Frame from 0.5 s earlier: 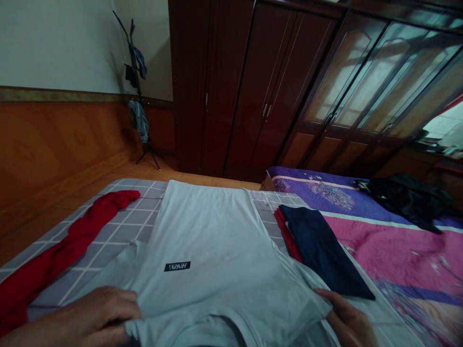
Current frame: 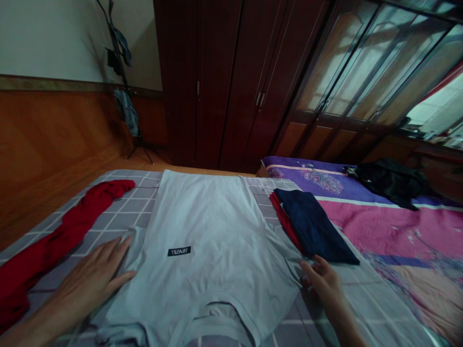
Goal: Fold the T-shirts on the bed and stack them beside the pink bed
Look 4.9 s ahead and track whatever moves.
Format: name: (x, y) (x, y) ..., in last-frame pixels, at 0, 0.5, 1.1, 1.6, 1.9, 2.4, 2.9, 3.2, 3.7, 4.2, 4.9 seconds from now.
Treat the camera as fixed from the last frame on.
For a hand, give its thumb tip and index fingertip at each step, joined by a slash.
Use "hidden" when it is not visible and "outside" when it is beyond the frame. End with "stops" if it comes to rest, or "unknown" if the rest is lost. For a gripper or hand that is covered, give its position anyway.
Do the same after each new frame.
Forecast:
light grey T-shirt: (208, 253) (208, 252) (206, 251) (205, 250) (199, 247) (200, 255) (202, 240) (204, 234) (201, 230) (202, 225) (199, 223)
left hand: (135, 273)/(137, 247) (150, 297)/(162, 286) (220, 323)/(230, 328) (239, 332)/(254, 325) (239, 335)/(251, 315) (245, 233)/(245, 225) (251, 228)/(250, 228) (257, 233)/(257, 228) (256, 239)/(256, 220) stops
right hand: (299, 259)/(309, 254) (313, 268)/(316, 263) (307, 260)/(312, 255) (304, 252)/(308, 249) (263, 283)/(250, 266) (300, 288)/(292, 280) (307, 297)/(303, 294) (287, 273)/(283, 255) (252, 236)/(254, 218) (243, 212)/(244, 204) (243, 177)/(246, 178)

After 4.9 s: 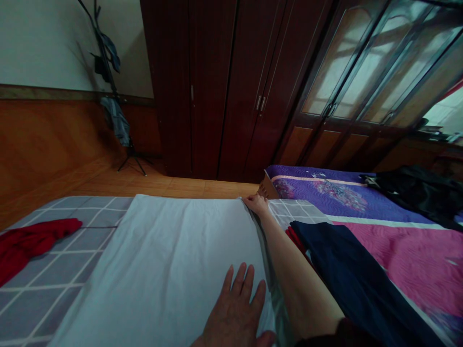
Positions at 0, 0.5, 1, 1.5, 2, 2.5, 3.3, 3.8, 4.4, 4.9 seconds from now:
light grey T-shirt: (181, 275) (181, 274) (181, 276) (190, 302) (189, 284) (184, 308) outside outside outside outside
left hand: (278, 342)/(266, 284) (261, 310)/(266, 283) (264, 313)/(257, 271) (203, 218)/(198, 203) (167, 206)/(157, 194) (147, 220)/(144, 202) outside unknown
right hand: (244, 199)/(248, 200) (246, 196)/(250, 192) (245, 204)/(252, 193) (250, 286)/(254, 259) (251, 284)/(255, 258) (249, 284)/(256, 258) (206, 344)/(212, 288) unknown

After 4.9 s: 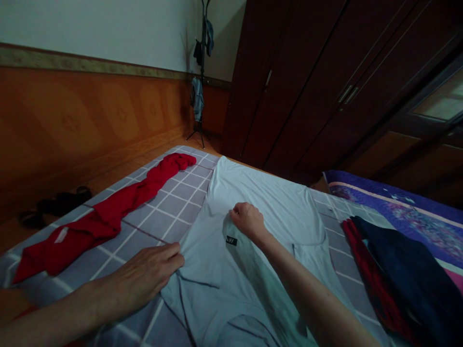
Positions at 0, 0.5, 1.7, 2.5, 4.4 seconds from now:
light grey T-shirt: (253, 251) (252, 249) (254, 248) (254, 248) (254, 279)
left hand: (165, 270)/(177, 277) (191, 239)/(206, 237) (218, 248)/(231, 222) (216, 255)/(231, 226) unknown
right hand: (234, 211)/(235, 215) (201, 258)/(207, 233) (293, 269)/(301, 246) (290, 271)/(298, 246) outside

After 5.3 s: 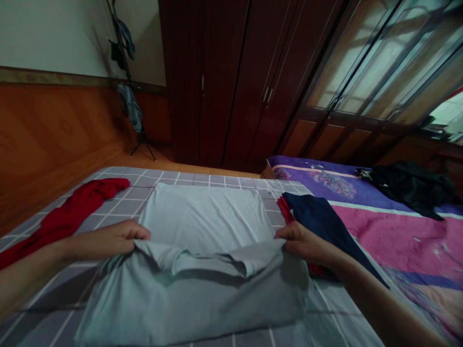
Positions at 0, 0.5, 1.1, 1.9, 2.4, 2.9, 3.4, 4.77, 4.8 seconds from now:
light grey T-shirt: (203, 265) (205, 237) (206, 232) (210, 230) (208, 231) (199, 227) (202, 226) (208, 209) (208, 209)
left hand: (146, 236)/(146, 242) (171, 200)/(170, 202) (173, 187)/(171, 191) (198, 199)/(200, 197) (198, 204)/(199, 191) (162, 190)/(160, 192) (159, 191)/(156, 193) (190, 203)/(192, 190) (190, 203)/(193, 190)
right hand: (282, 250)/(276, 257) (247, 202)/(253, 206) (248, 193)/(250, 200) (228, 203)/(230, 199) (223, 208)/(229, 193) (221, 209)/(227, 195) (104, 301)/(103, 282) (105, 297)/(113, 273) (104, 299)/(111, 275)

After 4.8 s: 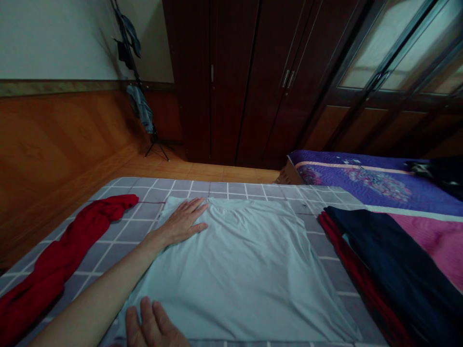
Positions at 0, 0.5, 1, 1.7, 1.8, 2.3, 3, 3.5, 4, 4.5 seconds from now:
light grey T-shirt: (237, 265) (237, 265) (237, 265) (237, 265) (237, 265) (237, 265) (237, 265) (237, 265) (237, 265) (222, 268)
left hand: (206, 225)/(208, 205) (210, 230)/(215, 210) (228, 304)/(238, 266) (226, 303)/(236, 263) (226, 303)/(236, 263) (227, 259)/(237, 239) (233, 237)/(235, 215) (191, 271)/(196, 239) (188, 291)/(193, 246) (164, 243)/(168, 226)
right hand: outside/(114, 333) outside/(117, 346) (231, 266)/(231, 242) (257, 232)/(261, 214) (250, 231)/(254, 212) (223, 300)/(229, 254) (224, 298)/(230, 254) (253, 256)/(258, 231) (308, 275)/(317, 256) (322, 293)/(332, 302)

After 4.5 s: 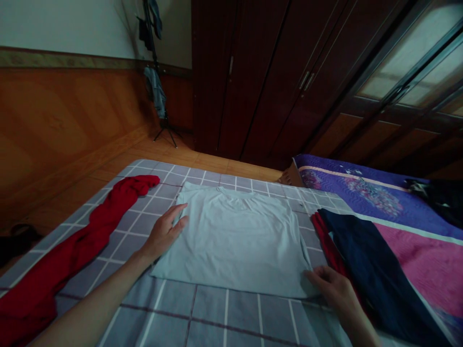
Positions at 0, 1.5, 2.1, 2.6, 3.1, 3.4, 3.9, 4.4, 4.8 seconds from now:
light grey T-shirt: (235, 239) (196, 231) (201, 234) (203, 233) (206, 235) (206, 234) (246, 292) (249, 295) (249, 295)
left hand: (187, 218)/(189, 206) (173, 210)/(173, 200) (177, 227)/(178, 206) (167, 268)/(167, 261) (161, 273)/(163, 275) (157, 271)/(171, 270) outside (285, 322)/(291, 291) (255, 253)/(260, 230)
right hand: (304, 271)/(311, 278) (219, 241)/(222, 228) (238, 217)/(240, 218) (234, 283)/(230, 289) (240, 285)/(234, 283) (240, 285)/(232, 287) (328, 324)/(316, 315) (284, 346)/(290, 309) (281, 346)/(291, 307)

